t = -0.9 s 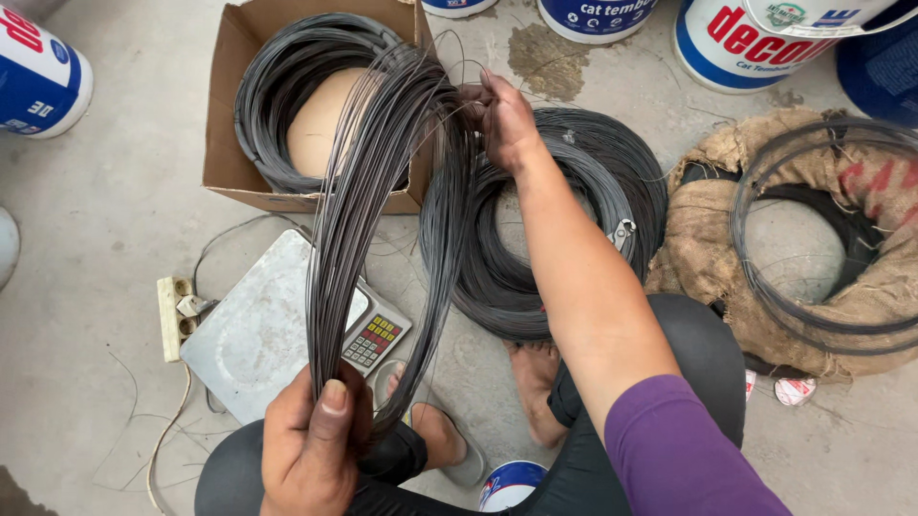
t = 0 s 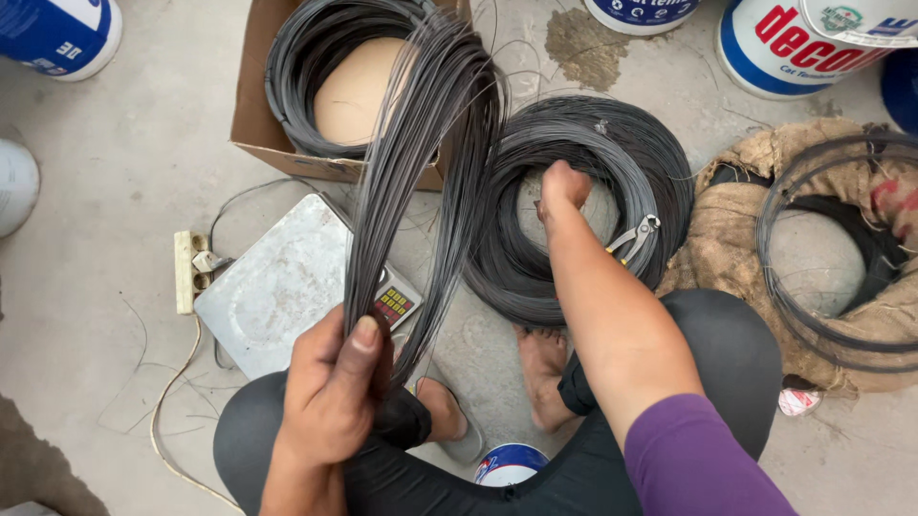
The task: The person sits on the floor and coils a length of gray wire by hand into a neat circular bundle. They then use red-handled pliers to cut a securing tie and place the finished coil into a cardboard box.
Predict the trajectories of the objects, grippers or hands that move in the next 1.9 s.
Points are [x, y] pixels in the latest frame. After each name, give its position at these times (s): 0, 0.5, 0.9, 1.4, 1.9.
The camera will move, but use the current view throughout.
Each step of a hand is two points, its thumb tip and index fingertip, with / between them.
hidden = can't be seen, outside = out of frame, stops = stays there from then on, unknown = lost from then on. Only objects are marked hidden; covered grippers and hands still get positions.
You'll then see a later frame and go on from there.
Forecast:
gray wire coil: [427, 193] [396, 182] [116, 221] [171, 281] [209, 261]
left hand: [369, 323]/[375, 360] [306, 362]/[328, 416] outside [48, 406]/[89, 424] [71, 369]/[109, 396]
right hand: [562, 173]/[560, 174] [410, 240]/[396, 236] [329, 232]/[317, 223] [297, 276]/[315, 259] [328, 291]/[322, 280]

